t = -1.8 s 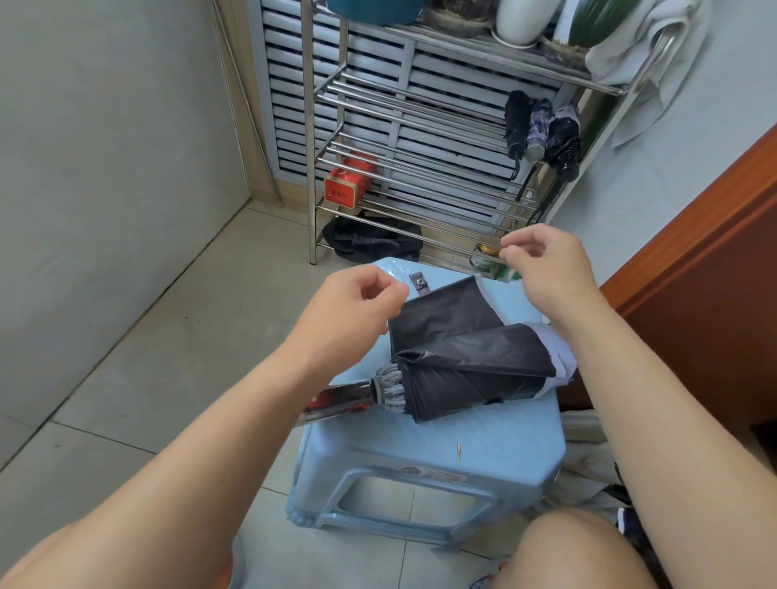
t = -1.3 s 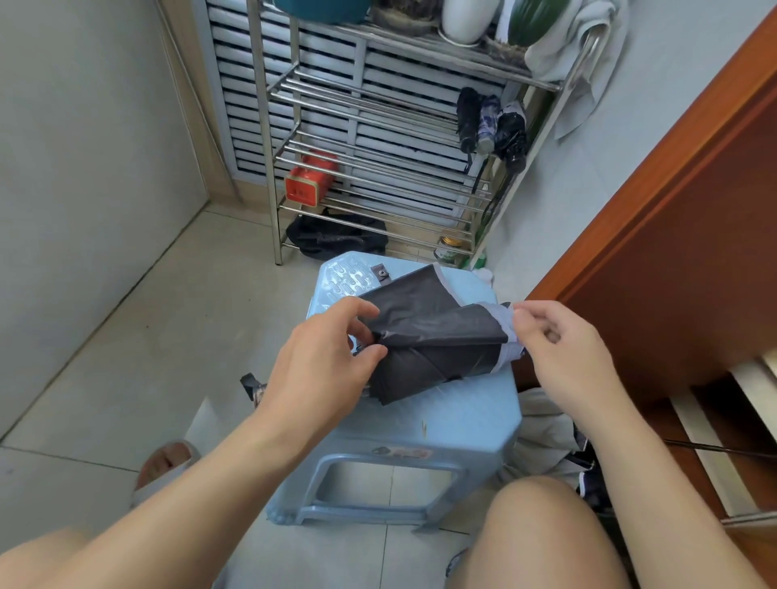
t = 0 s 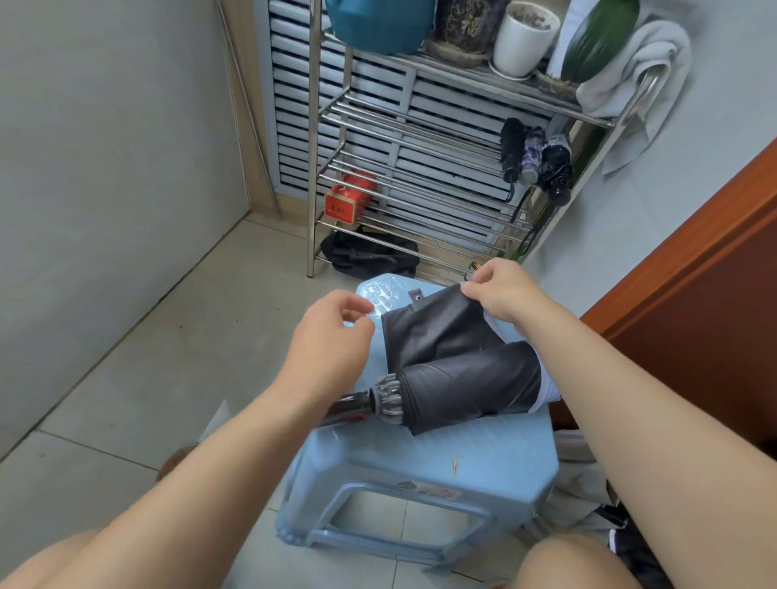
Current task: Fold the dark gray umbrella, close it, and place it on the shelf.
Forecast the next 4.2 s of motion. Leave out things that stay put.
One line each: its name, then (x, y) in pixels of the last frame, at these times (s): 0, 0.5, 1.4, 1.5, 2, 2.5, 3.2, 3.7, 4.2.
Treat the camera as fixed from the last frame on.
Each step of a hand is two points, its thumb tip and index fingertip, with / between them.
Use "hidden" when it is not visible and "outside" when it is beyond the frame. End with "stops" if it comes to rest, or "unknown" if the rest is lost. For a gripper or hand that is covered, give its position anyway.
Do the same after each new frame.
dark gray umbrella with silver-red handle: (447, 383) (445, 382) (432, 376) (434, 379) (437, 380) (442, 373) (439, 384) (427, 371) (422, 376)
left hand: (361, 314)/(373, 308) (379, 404)/(368, 367) (371, 404)/(349, 416) (370, 407)/(346, 422) (365, 407)/(343, 403) (408, 365)/(402, 372) (392, 405)/(376, 392) (355, 426)/(351, 407) (375, 403)/(362, 409)
right hand: (461, 280)/(471, 289) (412, 304)/(410, 290) (484, 415)/(486, 420) (485, 429)/(484, 433) (464, 401)/(472, 414) (463, 401)/(476, 397) (484, 367)/(494, 365) (462, 345)/(470, 343) (467, 345)/(474, 345)

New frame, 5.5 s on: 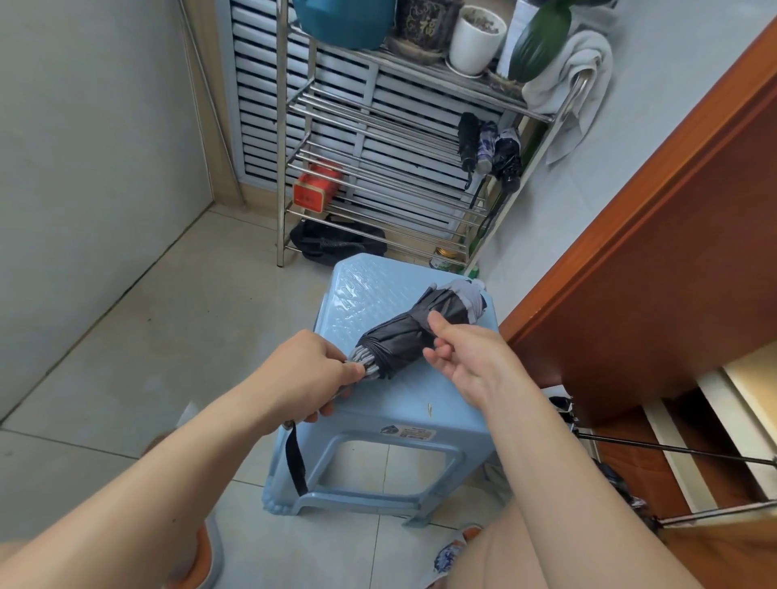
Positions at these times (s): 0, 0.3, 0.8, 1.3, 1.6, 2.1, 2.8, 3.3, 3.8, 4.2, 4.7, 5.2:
dark gray umbrella with silver-red handle: (398, 339) (402, 333) (402, 336) (395, 341) (392, 344) (389, 348) (390, 333) (399, 350) (409, 355) (402, 368) (415, 383) (463, 428)
left hand: (359, 363)/(337, 393) (360, 361)/(333, 390) (358, 361)/(335, 388) (339, 360)/(311, 383) (337, 363)/(312, 388) (337, 363)/(311, 389) (306, 341)/(331, 318) (327, 345)/(344, 334) (358, 381)/(379, 386) (351, 397)/(357, 404) (447, 412)/(432, 319) (409, 399)/(437, 400)
right hand: (426, 321)/(431, 332) (443, 327)/(445, 337) (379, 311)/(375, 292) (409, 292)/(411, 285) (422, 326)/(421, 321) (427, 339)/(425, 338) (447, 342)/(443, 278) (462, 365)/(469, 318) (469, 374)/(482, 379) (443, 403)/(436, 349) (481, 383)/(469, 359) (489, 499)/(489, 437)

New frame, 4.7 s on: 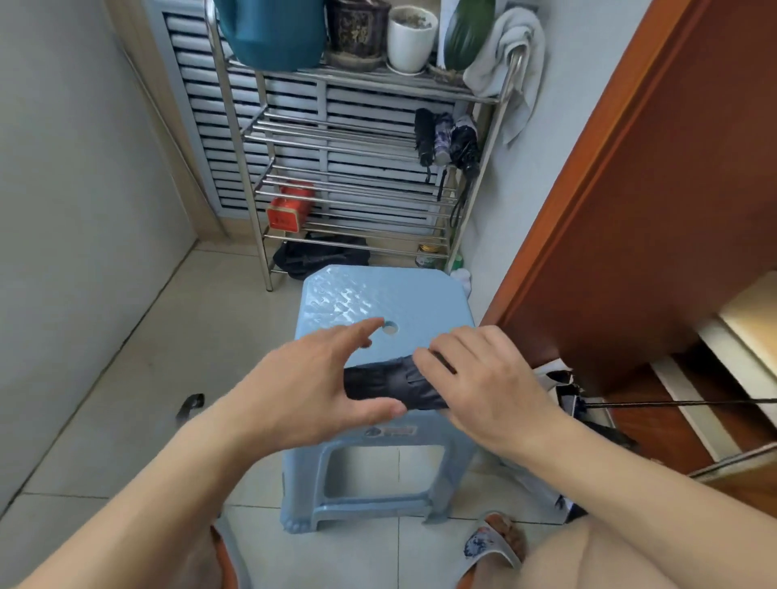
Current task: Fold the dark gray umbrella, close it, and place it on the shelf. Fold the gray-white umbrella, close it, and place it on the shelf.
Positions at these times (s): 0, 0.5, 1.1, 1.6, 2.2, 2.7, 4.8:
dark gray umbrella with silver-red handle: (382, 381) (385, 392) (381, 386) (374, 379) (385, 260) (396, 150) (398, 138)
left hand: (404, 404)/(386, 317) (365, 398)/(388, 395) (333, 387)/(360, 400) (342, 483)/(349, 455) (464, 268)/(462, 290) (364, 242)/(353, 256) (620, 420)/(624, 424)
right hand: (448, 371)/(431, 349) (454, 482)/(451, 422) (504, 499)/(515, 462) (520, 402)/(515, 378) (463, 385)/(486, 392) (408, 196)/(415, 204) (701, 453)/(695, 457)

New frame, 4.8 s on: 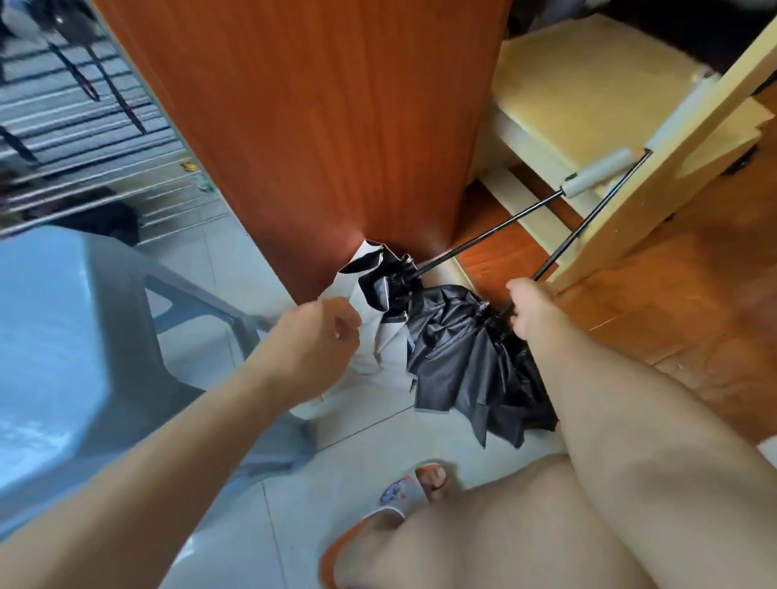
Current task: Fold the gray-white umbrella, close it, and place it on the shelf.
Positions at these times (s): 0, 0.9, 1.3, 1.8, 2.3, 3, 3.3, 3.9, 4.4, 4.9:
gray-white umbrella with black lining and white handle: (486, 352) outside outside outside outside hidden hidden outside outside hidden

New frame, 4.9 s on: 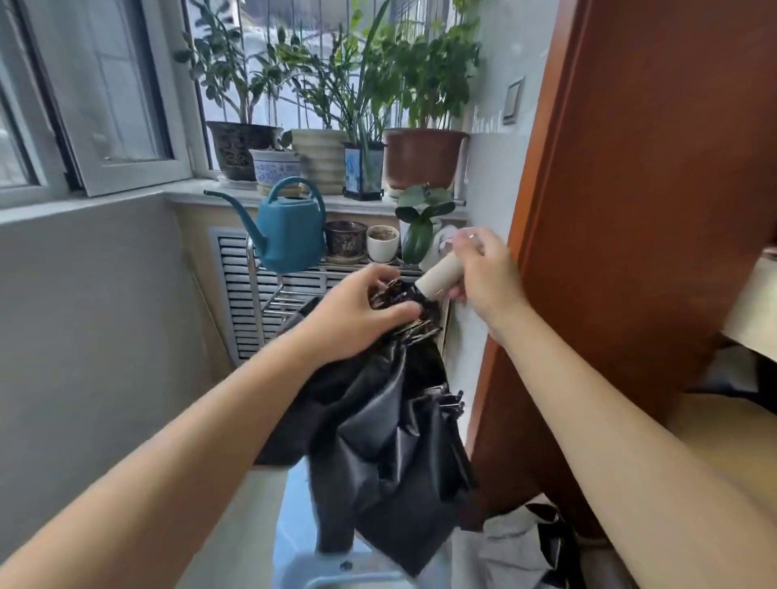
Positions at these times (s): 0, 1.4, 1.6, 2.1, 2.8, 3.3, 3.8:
gray-white umbrella with black lining and white handle: (376, 401) (359, 480) (353, 485) (350, 483) (351, 487) (352, 481) (356, 477)
left hand: (419, 307)/(404, 282) (338, 456)/(328, 479) (304, 508)/(305, 506) (310, 457)/(308, 461) (313, 499)/(299, 484) (315, 446)/(306, 415) (328, 435)/(320, 416)
right hand: (457, 235)/(449, 243) (413, 462)/(398, 457) (384, 477)/(380, 472) (383, 458)/(388, 447) (379, 476)/(381, 469) (380, 442)/(383, 447) (390, 446)/(402, 416)

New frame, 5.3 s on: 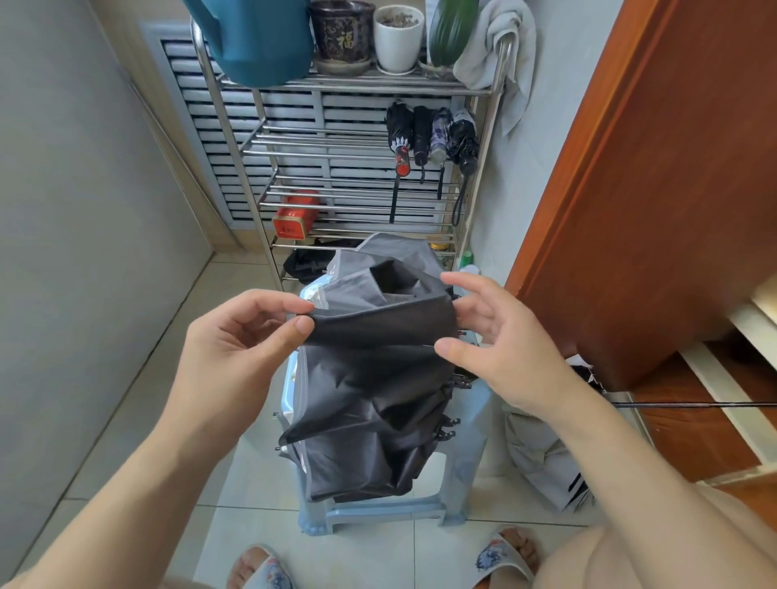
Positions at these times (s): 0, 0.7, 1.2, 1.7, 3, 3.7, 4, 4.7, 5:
gray-white umbrella with black lining and white handle: (379, 364) (385, 361) (396, 125) (386, 304) (371, 349) (410, 346) (392, 335) (390, 349) (386, 344)
left hand: (309, 323)/(312, 311) (327, 325)/(335, 299) (242, 73)/(246, 51) (293, 345)/(300, 334) (292, 366)/(298, 329) (333, 324)/(313, 338) (307, 331)/(307, 356) (310, 350)/(311, 341) (309, 346)/(308, 336)
right hand: (437, 344)/(438, 276) (491, 328)/(495, 368) (598, 52)/(601, 111) (510, 255)/(505, 278) (419, 265)/(414, 255) (511, 289)/(514, 305) (495, 296)/(503, 326) (456, 336)/(452, 311) (482, 283)/(474, 256)

